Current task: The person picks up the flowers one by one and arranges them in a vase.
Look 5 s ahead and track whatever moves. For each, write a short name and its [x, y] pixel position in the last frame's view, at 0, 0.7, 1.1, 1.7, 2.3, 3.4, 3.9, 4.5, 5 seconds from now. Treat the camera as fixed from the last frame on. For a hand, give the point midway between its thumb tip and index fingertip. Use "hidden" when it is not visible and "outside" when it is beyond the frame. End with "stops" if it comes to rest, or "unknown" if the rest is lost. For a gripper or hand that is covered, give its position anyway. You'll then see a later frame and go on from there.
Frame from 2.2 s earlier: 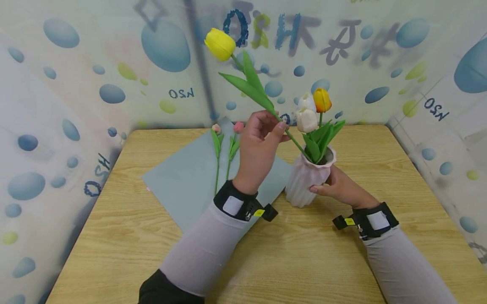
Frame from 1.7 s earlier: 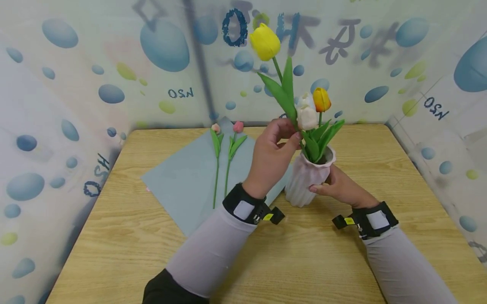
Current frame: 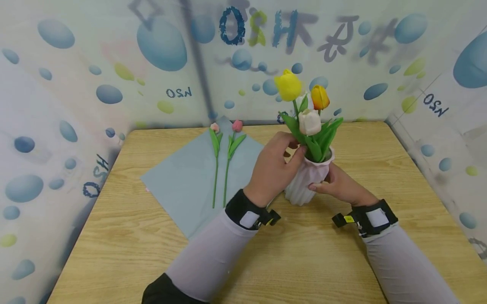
yellow tulip: [295, 107] [300, 112] [313, 114] stops
left hand: [300, 146] [302, 146] [303, 158] [299, 154] [259, 144] [224, 152] [226, 160] stops

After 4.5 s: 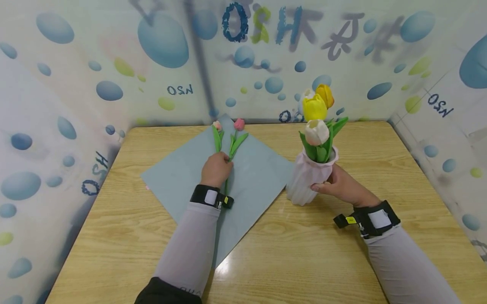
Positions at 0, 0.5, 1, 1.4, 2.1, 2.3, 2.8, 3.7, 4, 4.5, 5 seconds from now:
pink tulip: [231, 154] [232, 154] [233, 153] [234, 149] [229, 137] [228, 133] [227, 129] stops
left hand: [226, 161] [225, 161] [226, 160] [225, 157] [223, 147] [223, 143] [224, 139] [228, 139] [227, 138] stops

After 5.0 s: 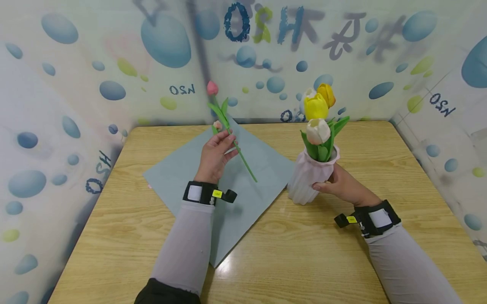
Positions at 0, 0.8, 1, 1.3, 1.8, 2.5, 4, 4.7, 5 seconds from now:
pink tulip: [228, 128] [226, 126] [227, 123] [231, 116] [235, 107] [240, 101] [296, 86] [312, 89] [306, 96]
left hand: [228, 133] [228, 132] [229, 129] [234, 124] [240, 115] [249, 108] [302, 126] [313, 137] [309, 140]

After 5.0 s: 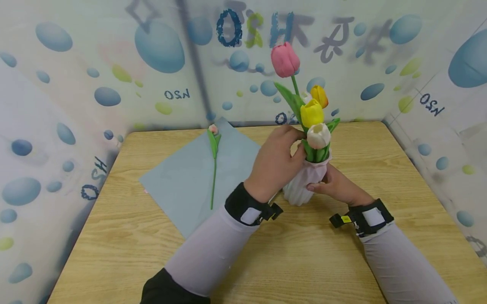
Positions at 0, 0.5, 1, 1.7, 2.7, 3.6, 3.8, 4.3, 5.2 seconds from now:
pink tulip: [298, 98] [286, 108] [296, 113] [290, 107] stops
left hand: [301, 141] [294, 135] [300, 147] [295, 150] [238, 143] [213, 148] [212, 152] [213, 161] [212, 164]

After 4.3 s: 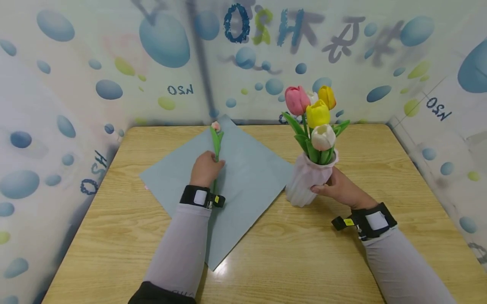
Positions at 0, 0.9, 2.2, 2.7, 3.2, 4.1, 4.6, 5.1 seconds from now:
pale blush-white tulip: [218, 154] [219, 155] [220, 133] [217, 128] [213, 127] [222, 126] [231, 115] [241, 106]
left hand: [215, 159] [215, 162] [214, 142] [212, 138] [212, 134] [219, 130] [229, 116] [237, 109]

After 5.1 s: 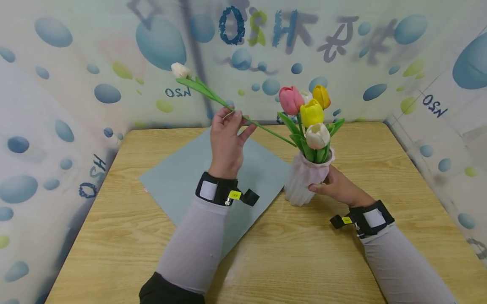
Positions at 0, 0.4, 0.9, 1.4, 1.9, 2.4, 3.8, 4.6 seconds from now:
pale blush-white tulip: [227, 106] [230, 101] [237, 96] [258, 84] [294, 82] [292, 88] [291, 93] [297, 104]
left hand: [232, 109] [239, 107] [248, 106] [273, 107] [298, 126] [299, 142] [296, 130] [298, 144]

